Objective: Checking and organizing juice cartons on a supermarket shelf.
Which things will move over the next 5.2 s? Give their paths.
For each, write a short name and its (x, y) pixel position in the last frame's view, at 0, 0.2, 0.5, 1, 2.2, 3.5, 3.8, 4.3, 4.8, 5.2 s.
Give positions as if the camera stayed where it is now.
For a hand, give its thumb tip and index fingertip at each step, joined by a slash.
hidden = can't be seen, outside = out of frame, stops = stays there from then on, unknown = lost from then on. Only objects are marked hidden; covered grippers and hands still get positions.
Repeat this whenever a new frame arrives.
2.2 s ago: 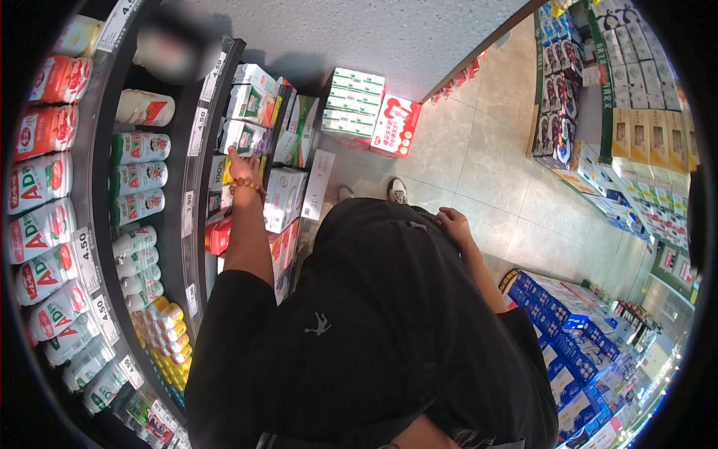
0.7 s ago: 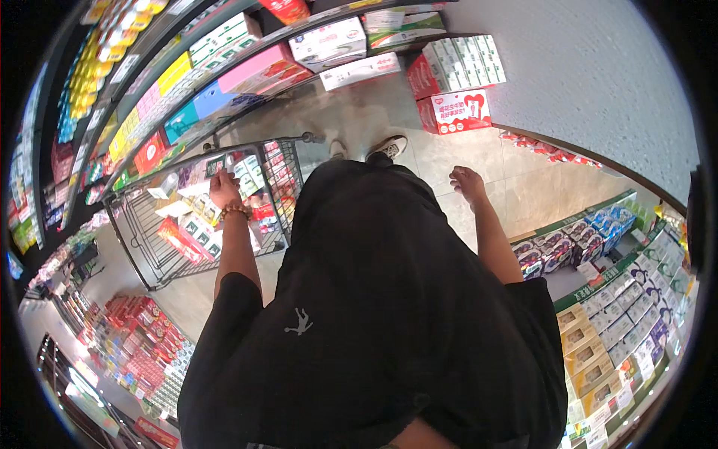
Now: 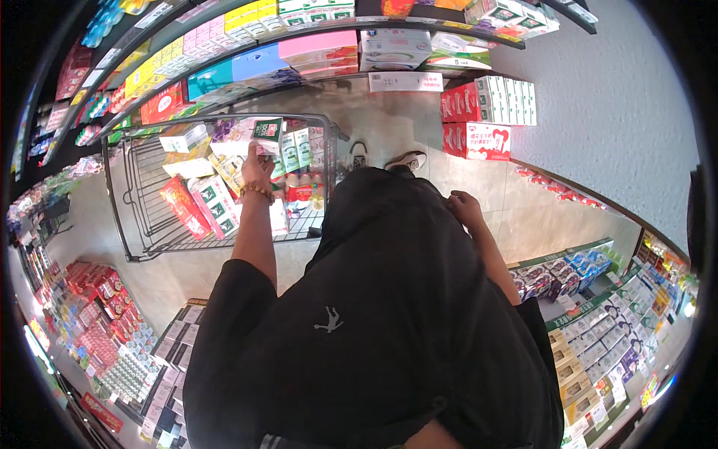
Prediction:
white and purple grape juice carton: (247, 137) (249, 132) (245, 136) (264, 159) (609, 186) (602, 193) (598, 196) (620, 187) (613, 163) (603, 154)
left hand: (248, 145)/(258, 149) (251, 125)/(262, 137) (250, 134)/(258, 141) (257, 165)/(264, 153) (595, 221)/(630, 142) (590, 226)/(622, 159) (585, 229)/(618, 160) (612, 195)/(612, 163) (632, 141)/(620, 130) (626, 134)/(609, 117)
right hand: (448, 196)/(450, 192) (440, 195)/(442, 192) (434, 196)/(438, 191) (437, 168)/(437, 163) (590, 174)/(582, 143) (584, 177)/(572, 145) (582, 179)/(570, 149) (599, 215)/(582, 174) (591, 189)/(564, 165) (581, 179)/(553, 160)

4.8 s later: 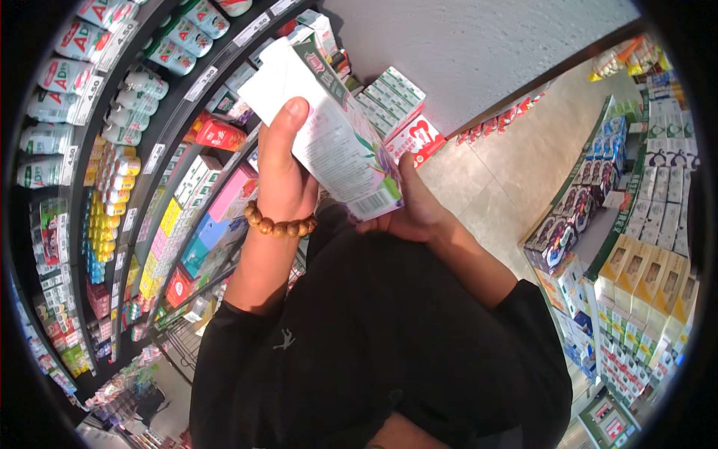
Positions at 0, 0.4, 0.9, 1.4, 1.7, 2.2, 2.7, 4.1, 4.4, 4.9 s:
white and purple grape juice carton: (328, 132) (313, 142) (306, 154) (315, 143) (309, 168) (307, 165) (331, 169) (246, 109) stops
left hand: (288, 100)/(317, 84) (278, 108)/(302, 91) (260, 125)/(291, 106) (209, 151)/(265, 99) (205, 162)/(261, 106) (202, 166)/(257, 109) (277, 152)/(289, 136) (247, 112)/(227, 98) stops
right hand: (409, 144)/(339, 173) (378, 156)/(332, 179) (368, 169)/(322, 186) (347, 214)/(367, 151) (346, 225)/(366, 162) (343, 223)/(361, 160) (373, 205)/(378, 163) (390, 218)/(394, 208) (387, 218)/(393, 209) (385, 214)/(391, 206)

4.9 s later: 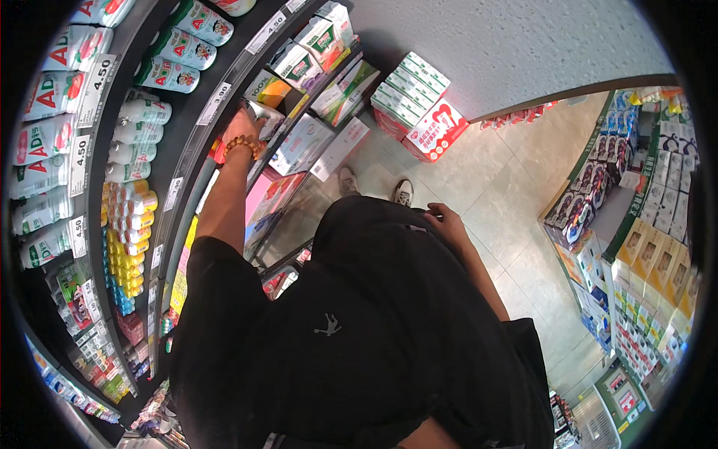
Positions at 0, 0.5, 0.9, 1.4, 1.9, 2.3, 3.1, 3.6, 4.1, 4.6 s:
white and orange juice carton: (235, 317) (235, 317) (235, 317) (235, 317) (235, 317) (235, 317) (237, 312) (242, 316) (229, 344) (323, 218)
left hand: (259, 119)/(238, 99) (258, 121)/(238, 100) (255, 123)/(239, 108) (340, 181)/(334, 171) (324, 246)/(321, 242) (284, 295)/(281, 293) (232, 318)/(240, 320) (231, 316)/(240, 314) (233, 356)/(237, 351) (302, 257)/(291, 233)
right hand: (424, 215)/(429, 205) (423, 212)/(428, 202) (422, 209)/(425, 198) (428, 208)/(429, 198) (432, 200)/(432, 192) (419, 204)/(419, 196) (404, 208)/(406, 199) (393, 225)/(397, 214) (377, 209)/(379, 199) (344, 159)/(336, 155)

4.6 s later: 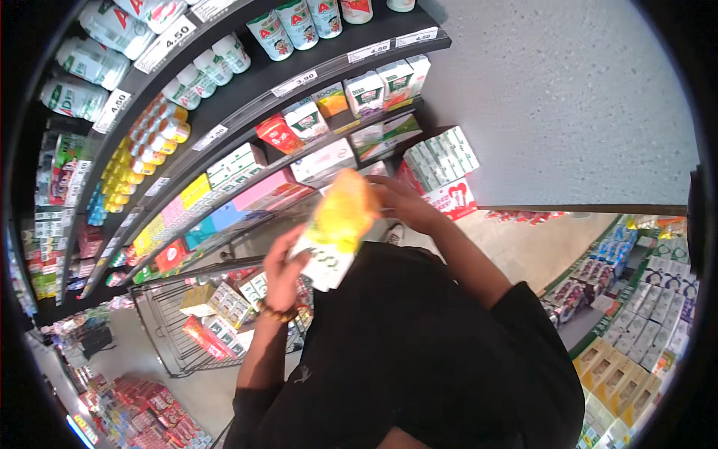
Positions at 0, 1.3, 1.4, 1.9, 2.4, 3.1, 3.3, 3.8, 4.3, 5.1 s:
white and orange juice carton: (338, 229) (462, 218) (459, 214) (445, 218) (434, 216) (418, 215) (409, 205) (353, 136) (344, 122) (340, 112)
left hand: (304, 254)/(302, 229) (405, 238)/(406, 165) (413, 231)/(404, 161) (419, 197)/(407, 158) (415, 170)/(405, 157) (390, 196)/(384, 178) (393, 190)/(384, 161) (346, 136)/(328, 105) (340, 119)/(325, 93) (335, 110)/(323, 85)
right hand: (376, 187)/(367, 182) (473, 264)/(491, 197) (471, 256)/(486, 194) (481, 217)/(442, 208) (465, 217)/(428, 216) (440, 227)/(442, 204) (432, 222)/(436, 198) (422, 241)/(418, 236) (426, 246)/(423, 241) (430, 246)/(427, 242)

